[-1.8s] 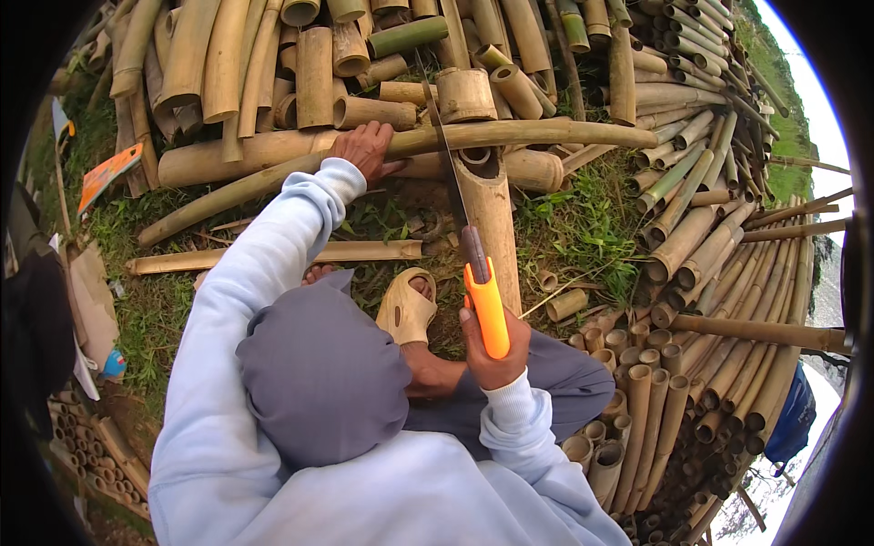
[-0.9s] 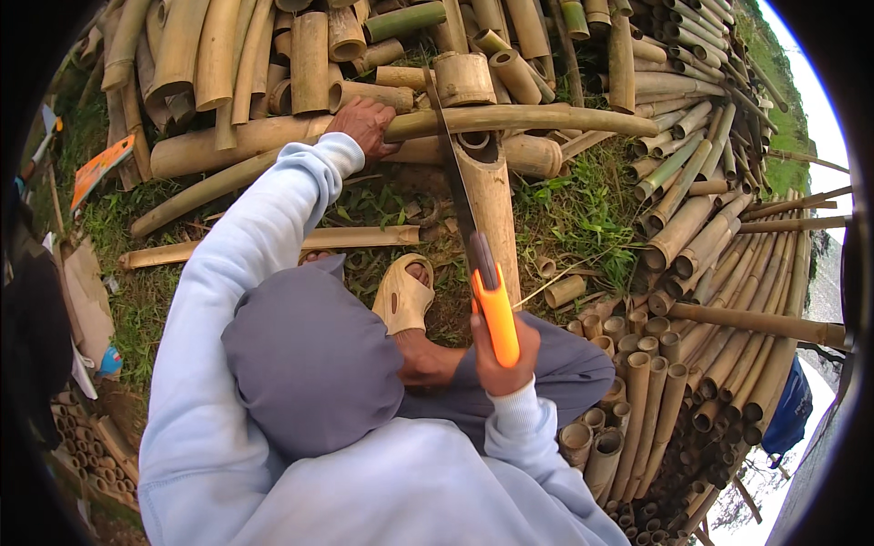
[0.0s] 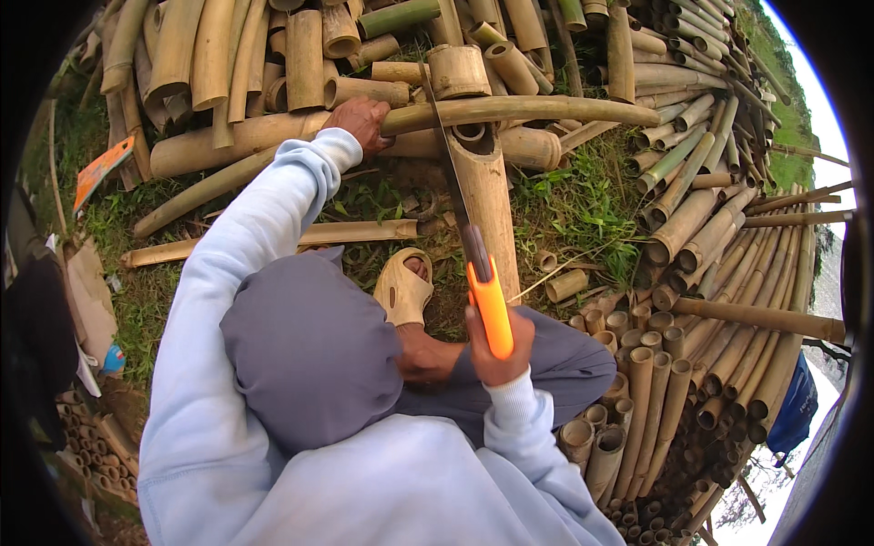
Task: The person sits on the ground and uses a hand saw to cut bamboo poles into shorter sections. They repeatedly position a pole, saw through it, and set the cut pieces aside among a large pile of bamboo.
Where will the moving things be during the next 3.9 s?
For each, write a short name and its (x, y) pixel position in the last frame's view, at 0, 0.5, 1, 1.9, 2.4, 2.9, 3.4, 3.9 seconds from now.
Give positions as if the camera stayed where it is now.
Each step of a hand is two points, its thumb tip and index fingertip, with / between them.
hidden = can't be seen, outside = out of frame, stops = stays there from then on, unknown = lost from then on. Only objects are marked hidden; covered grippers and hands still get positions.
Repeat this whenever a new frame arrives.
hand saw with orange handle: (468, 232) (462, 198) (466, 243) (489, 266) (474, 242) (473, 263) (460, 193) (454, 218)
left hand: (386, 135)/(376, 120) (386, 135)/(377, 114) (382, 145)/(372, 123) (392, 145)/(384, 116) (406, 143)/(381, 118) (405, 137)/(383, 116) (395, 142)/(386, 118) (387, 144)/(380, 122)
right hand: (469, 314)/(474, 309) (460, 277)/(465, 268) (466, 328)/(470, 321) (489, 360)/(494, 344) (476, 337)/(484, 321) (476, 349)/(483, 340) (461, 281)/(466, 279) (453, 300)/(459, 296)

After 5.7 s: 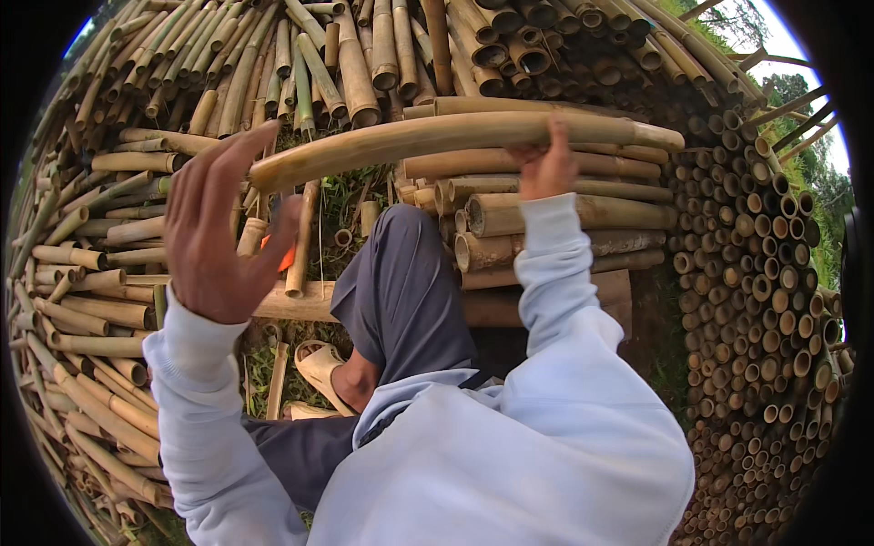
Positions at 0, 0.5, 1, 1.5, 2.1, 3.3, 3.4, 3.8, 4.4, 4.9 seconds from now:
slender greenish-tan bamboo pole: (464, 131) (550, 137) (536, 132) stops
short thin tan bamboo piece: (303, 235) (303, 235) (303, 235) (303, 235) (309, 215) hidden hidden hidden hidden hidden
left hand: (335, 194)/(326, 116) (172, 297)/(155, 272) (214, 273)/(209, 273) (253, 236)/(242, 230) (333, 270)/(308, 288) (206, 256)/(199, 241) (243, 262)/(239, 253) (307, 263)/(292, 250) (319, 268)/(295, 249) (319, 271)/(303, 255)
right hand: (531, 122)/(510, 121) (612, 162)/(624, 186) (573, 159)/(583, 152) (399, 272)/(406, 220) (390, 240)/(400, 189) (384, 240)/(399, 191) (382, 241)/(397, 191) (380, 235)/(395, 183) (269, 140)/(275, 135) (264, 139)/(268, 134)

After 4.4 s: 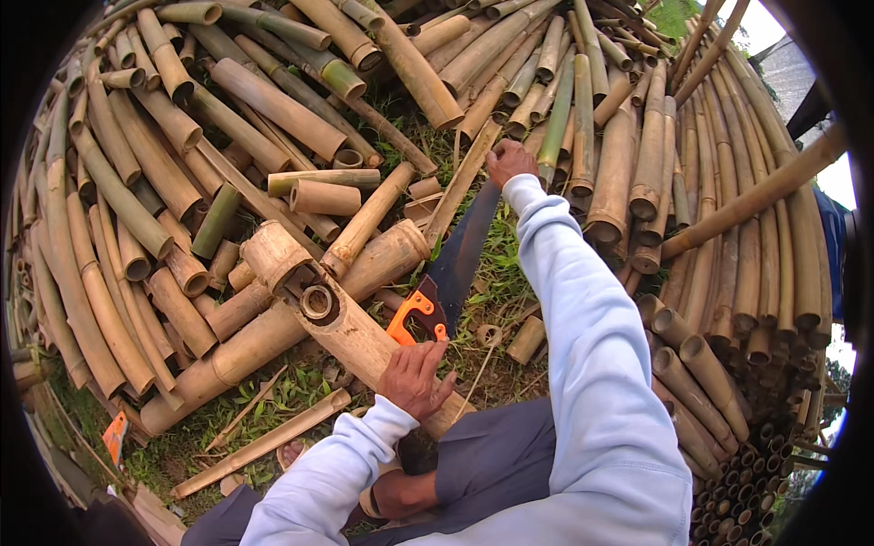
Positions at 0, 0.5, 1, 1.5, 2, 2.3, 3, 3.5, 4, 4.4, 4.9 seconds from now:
long thick brown bamboo pole: (503, 82) (497, 78) (496, 75) (512, 76) (590, 79) (566, 106) (464, 202) (351, 189) (285, 268) (298, 273) (309, 262)
left hand: (450, 376)/(443, 339) (450, 384)/(445, 352) (451, 383)/(444, 350) (450, 382)/(442, 347) (448, 372)/(438, 333) (445, 357)/(438, 325) (439, 335)/(418, 323) (213, 433)/(182, 393) (169, 477)/(143, 458) (173, 476)/(147, 456) (274, 370)/(227, 332)
right hand: (487, 153)/(495, 153) (468, 133)/(475, 130) (467, 131)/(469, 132) (494, 124)/(503, 124) (607, 141)/(616, 143) (568, 215)/(583, 215) (377, 442)/(398, 439) (369, 454)/(399, 448) (410, 444)/(428, 438) (407, 445)/(417, 437) (431, 444)/(430, 424)

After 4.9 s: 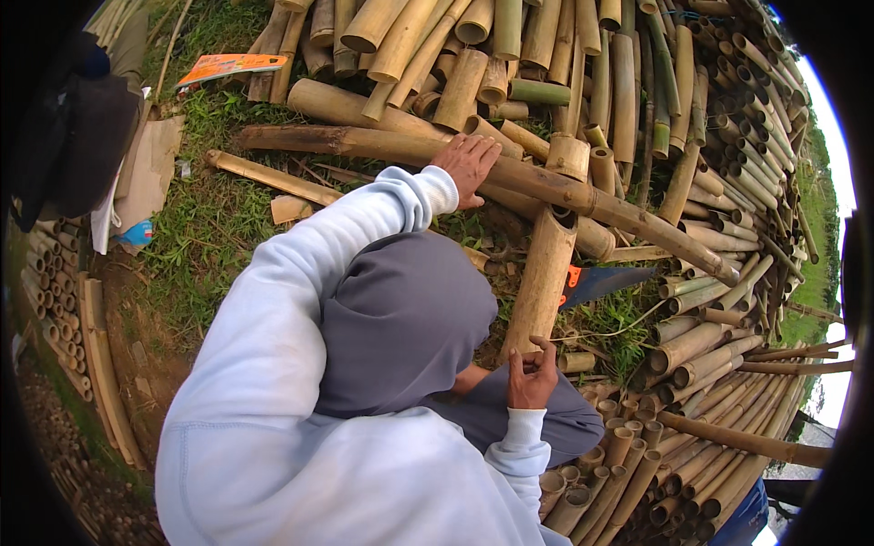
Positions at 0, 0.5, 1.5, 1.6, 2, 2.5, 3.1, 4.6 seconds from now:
long thick brown bamboo pole: (503, 171) (508, 173) (504, 175) (473, 167) (473, 167) (473, 167) (473, 167) (473, 181)
long narrow split bamboo strip: (328, 197) (328, 197) (328, 197) (337, 208) (331, 203) (334, 199) (359, 140) (336, 144)
left hand: (478, 196)/(498, 145) (480, 179)/(493, 151) (390, 160)/(405, 126) (377, 161)/(382, 137) (304, 218)/(307, 214) (334, 178)/(335, 184) (299, 124)/(302, 131) (416, 177)/(434, 131)
right hand: (516, 350)/(533, 338) (518, 324)/(533, 312) (493, 276)/(494, 263) (482, 267)/(480, 259) (447, 258)/(458, 242) (465, 257)/(471, 235) (439, 181)/(430, 149) (536, 254)/(533, 249)

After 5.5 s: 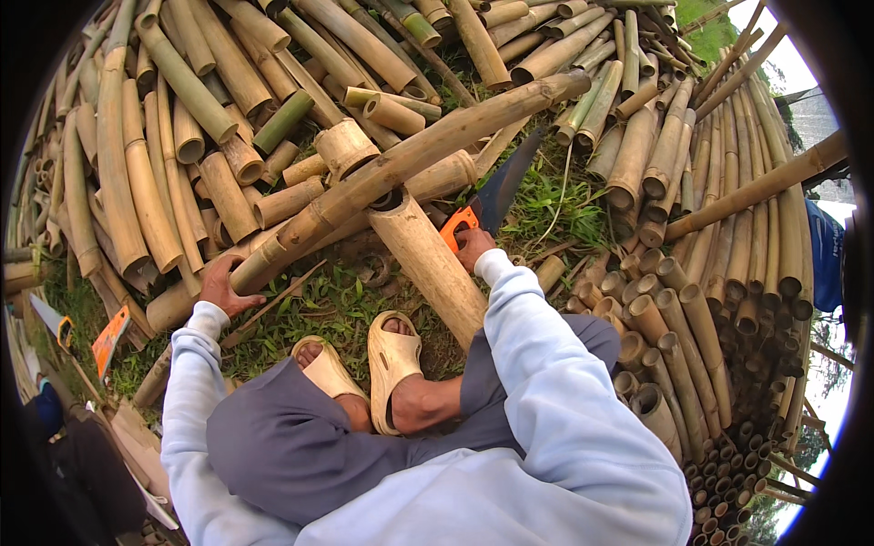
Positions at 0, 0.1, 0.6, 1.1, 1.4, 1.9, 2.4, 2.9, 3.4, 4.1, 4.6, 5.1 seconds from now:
hand saw with orange handle: (492, 201) (502, 201) (605, 262) (428, 268) (397, 279) (397, 279) (397, 273) (402, 278) (408, 284) (410, 275) (407, 277) (399, 265)
long narrow split bamboo strip: (249, 273) (251, 272) (264, 254) (248, 278) (242, 283) (237, 289) (234, 290) (236, 285) (236, 282) stops
left hand: (260, 299)/(241, 258) (259, 297)/(243, 257) (269, 276)/(255, 244) (306, 249)/(289, 223) (306, 249)/(291, 222) (306, 252)/(288, 229) (308, 251)/(287, 234) (306, 250)/(287, 222) (304, 250)/(285, 231) (311, 247)/(290, 226) (310, 249)/(290, 228) (309, 247)/(293, 220)
right hand: (447, 255)/(458, 252) (458, 252)/(469, 246) (588, 318)/(590, 324) (468, 354)/(470, 334) (433, 359)/(436, 344) (431, 353)/(435, 346) (434, 349)/(436, 341) (436, 352)/(439, 345) (440, 358)/(442, 352) (440, 341)/(447, 340) (437, 337)/(442, 337) (431, 333)/(438, 330)

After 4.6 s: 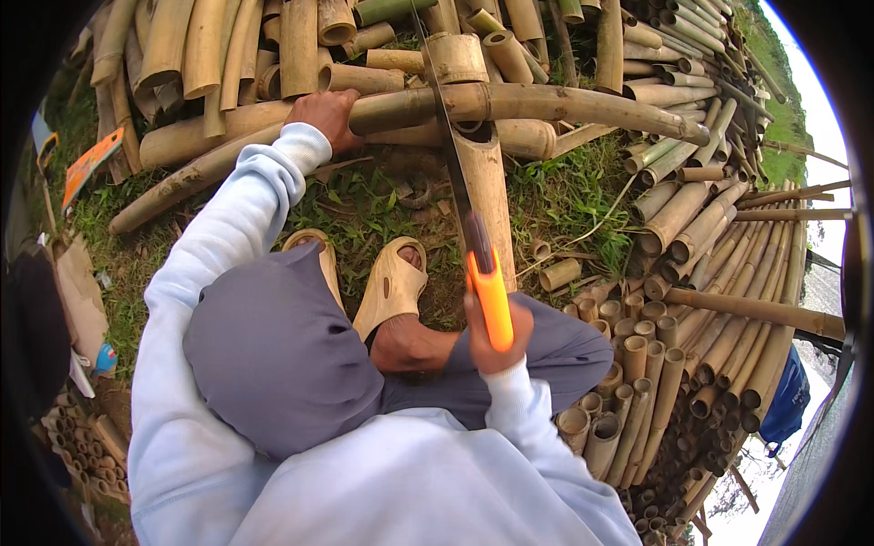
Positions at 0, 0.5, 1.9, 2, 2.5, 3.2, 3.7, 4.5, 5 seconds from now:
hand saw with orange handle: (468, 214) (463, 199) (472, 254) (460, 170) (454, 181) (476, 292) (472, 272) (469, 292) (467, 290)
long narrow split bamboo strip: (259, 141) (259, 139) (264, 140) (266, 133) (264, 133) (264, 130) (259, 128) (257, 124) (265, 122)
left hand: (359, 138)/(346, 108) (358, 136)/(353, 101) (348, 140)/(347, 104) (352, 136)/(351, 98) (349, 138)/(346, 100) stops
right hand: (467, 287)/(471, 288) (461, 280)/(468, 280) (474, 321)/(477, 314) (455, 250)/(459, 258) (451, 266)/(455, 264) (473, 350)/(477, 339) (471, 332)/(475, 318) (466, 355)/(470, 343) (464, 353)/(467, 347)

